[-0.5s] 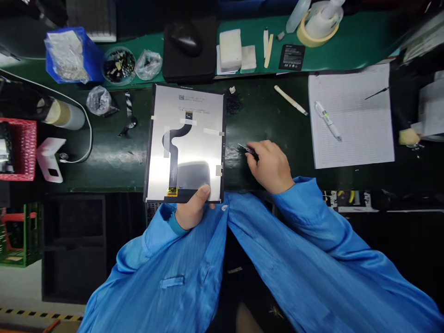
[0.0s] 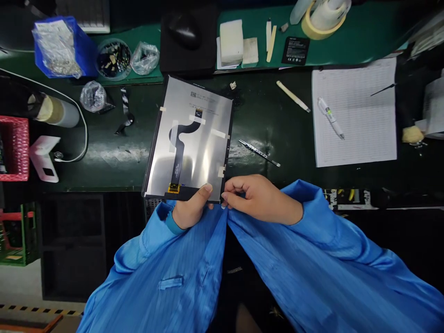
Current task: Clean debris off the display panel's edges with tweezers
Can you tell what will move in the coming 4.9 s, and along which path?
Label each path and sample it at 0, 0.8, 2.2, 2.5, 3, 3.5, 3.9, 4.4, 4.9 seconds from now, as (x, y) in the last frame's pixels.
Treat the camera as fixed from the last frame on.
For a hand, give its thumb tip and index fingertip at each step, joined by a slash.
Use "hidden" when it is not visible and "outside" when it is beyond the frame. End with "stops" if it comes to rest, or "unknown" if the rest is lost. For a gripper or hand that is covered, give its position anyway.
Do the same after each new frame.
right hand: (223, 197)/(225, 203) (219, 200)/(225, 203) (222, 200)/(229, 205) (225, 199)/(232, 205) stops

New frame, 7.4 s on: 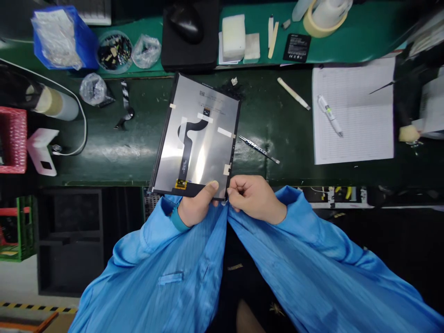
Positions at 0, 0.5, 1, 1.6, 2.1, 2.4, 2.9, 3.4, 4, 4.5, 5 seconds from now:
silver display panel with flex cable: (197, 138) (197, 137) (197, 139) (193, 138) (193, 133) (185, 137) (182, 136) (179, 134) (162, 146) (192, 173) (184, 124)
left hand: (217, 182)/(213, 204) (217, 182)/(214, 204) (216, 182)/(213, 204) (212, 178)/(212, 196) (214, 180)/(210, 199) (203, 173)/(205, 194) unknown
right hand: (226, 194)/(236, 200) (227, 193)/(237, 200) (226, 195)/(235, 201) (223, 186)/(231, 200) (228, 187)/(233, 196) (243, 173)/(245, 185) (218, 186)/(218, 189) (214, 189)/(218, 192) (200, 184)/(211, 181) unknown

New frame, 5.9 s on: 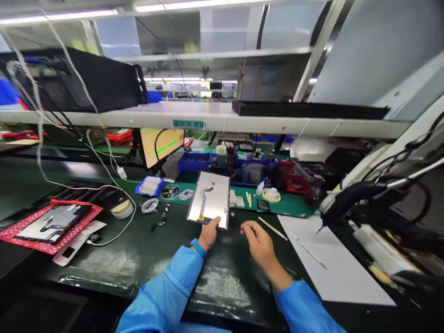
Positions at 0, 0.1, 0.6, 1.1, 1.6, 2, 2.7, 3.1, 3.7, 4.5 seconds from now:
left hand: (221, 216)/(219, 217) (216, 214)/(215, 215) (215, 217)/(214, 216) (215, 231)/(212, 229) (218, 220)/(214, 221) stops
right hand: (245, 226)/(241, 230) (236, 214)/(234, 223) (223, 221)/(222, 225) (222, 232)/(225, 232) stops

